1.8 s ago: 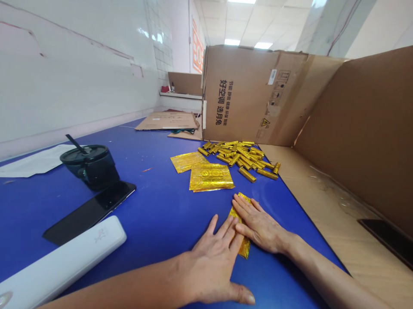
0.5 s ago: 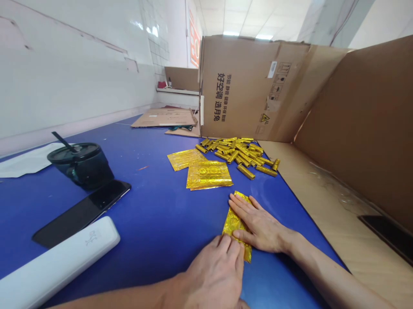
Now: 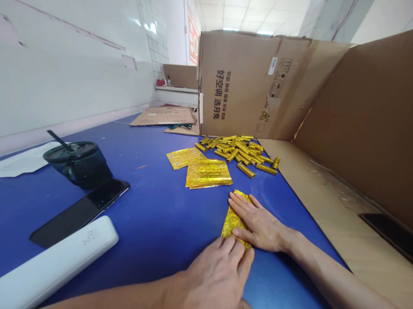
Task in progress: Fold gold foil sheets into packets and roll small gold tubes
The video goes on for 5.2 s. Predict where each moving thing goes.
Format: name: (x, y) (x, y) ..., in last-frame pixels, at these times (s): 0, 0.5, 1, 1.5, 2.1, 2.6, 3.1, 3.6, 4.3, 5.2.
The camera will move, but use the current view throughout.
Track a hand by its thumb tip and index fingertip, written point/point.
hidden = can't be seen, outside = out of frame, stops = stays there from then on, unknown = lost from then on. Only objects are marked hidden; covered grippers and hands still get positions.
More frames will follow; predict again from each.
left hand: (255, 302)/(249, 248) (256, 299)/(250, 252) outside/(251, 260) outside/(252, 264) outside/(248, 261) outside/(248, 262) outside/(250, 263) outside/(249, 263) outside/(252, 244) outside/(250, 247)

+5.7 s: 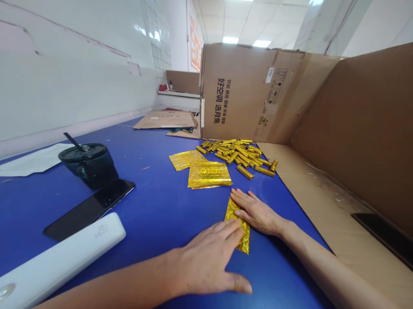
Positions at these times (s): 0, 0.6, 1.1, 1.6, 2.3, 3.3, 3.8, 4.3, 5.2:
left hand: (254, 295)/(243, 229) (238, 274)/(239, 234) (235, 270)/(241, 235) (237, 276)/(240, 238) (240, 282)/(239, 240) (242, 282)/(238, 246) (242, 287)/(240, 243) (242, 286)/(241, 239) (247, 296)/(244, 244)
right hand: (237, 212)/(230, 196) (237, 214)/(230, 196) (237, 214)/(230, 196) (244, 202)/(245, 186) (242, 207)/(236, 200) (231, 224)/(223, 206) (246, 220)/(237, 209) (254, 251)/(239, 251) (248, 269)/(234, 225)

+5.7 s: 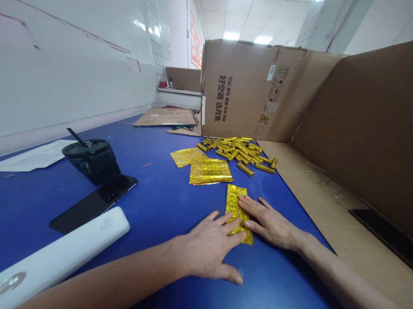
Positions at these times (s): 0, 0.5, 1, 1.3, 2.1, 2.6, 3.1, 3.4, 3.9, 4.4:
left hand: (246, 286)/(248, 237) (250, 277)/(245, 239) (245, 259)/(246, 236) (240, 229)/(246, 233) (234, 222)/(235, 225) (230, 218)/(230, 221) (229, 217)/(228, 222) (229, 219)/(226, 220) (237, 232)/(242, 228) (247, 261)/(245, 231)
right hand: (246, 224)/(238, 203) (256, 246)/(244, 244) (254, 231)/(253, 240) (253, 239)/(249, 235) (252, 224)/(252, 230) (253, 223)/(250, 222) (253, 222)/(249, 221) (254, 222)/(251, 221) (254, 223)/(251, 226) (255, 222)/(251, 226)

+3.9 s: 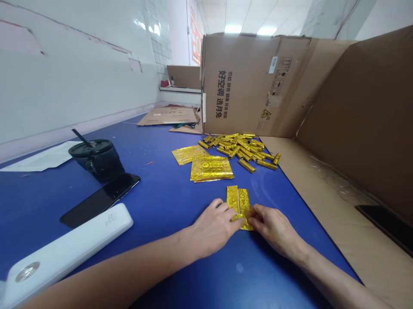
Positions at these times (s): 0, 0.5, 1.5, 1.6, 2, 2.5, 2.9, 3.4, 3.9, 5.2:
folded gold foil sheet: (239, 209) (239, 209) (250, 213) (249, 214) (251, 217) (247, 218) (248, 219) (246, 219) (239, 222) (249, 238)
left hand: (237, 228)/(242, 223) (246, 256)/(244, 226) (233, 234)/(231, 219) (232, 230)/(231, 220) (232, 228)/(236, 215) (231, 227)/(236, 214) (235, 226)/(239, 213) (246, 254)/(242, 213) (249, 261)/(244, 216) (246, 258)/(241, 215)
right hand: (254, 219)/(250, 222) (254, 218)/(251, 221) (242, 267)/(232, 245) (241, 272)/(230, 244) (241, 279)/(228, 249) (245, 243)/(239, 215) (239, 252)/(239, 216) (241, 266)/(239, 214) (238, 235)/(232, 204) (240, 233)/(240, 212)

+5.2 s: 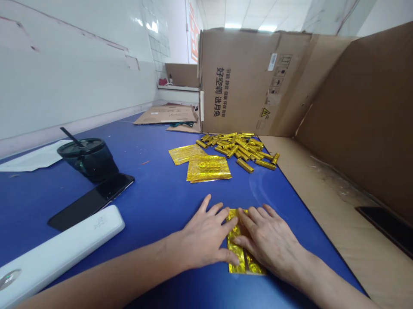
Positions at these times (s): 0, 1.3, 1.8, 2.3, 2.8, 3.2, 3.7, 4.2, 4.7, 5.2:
folded gold foil sheet: (245, 242) (244, 241) (230, 229) stops
left hand: (243, 264)/(238, 218) (236, 259)/(233, 217) (225, 230)/(225, 208) (219, 234)/(224, 211) (224, 231)/(234, 215) (219, 241)/(231, 218) (214, 275)/(235, 227) (223, 250)/(231, 210) (230, 241)/(233, 211) (222, 245)/(232, 213)
right hand: (236, 236)/(237, 214) (246, 237)/(242, 228) (242, 246)/(235, 213) unknown

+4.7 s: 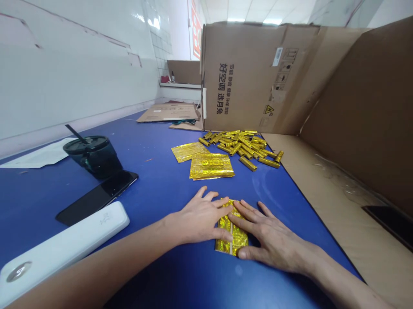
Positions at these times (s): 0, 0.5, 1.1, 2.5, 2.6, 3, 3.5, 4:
folded gold foil sheet: (232, 227) (234, 228) (233, 224) (234, 216) (234, 217) (235, 217) stops
left hand: (233, 238)/(236, 208) (225, 241)/(235, 210) unknown

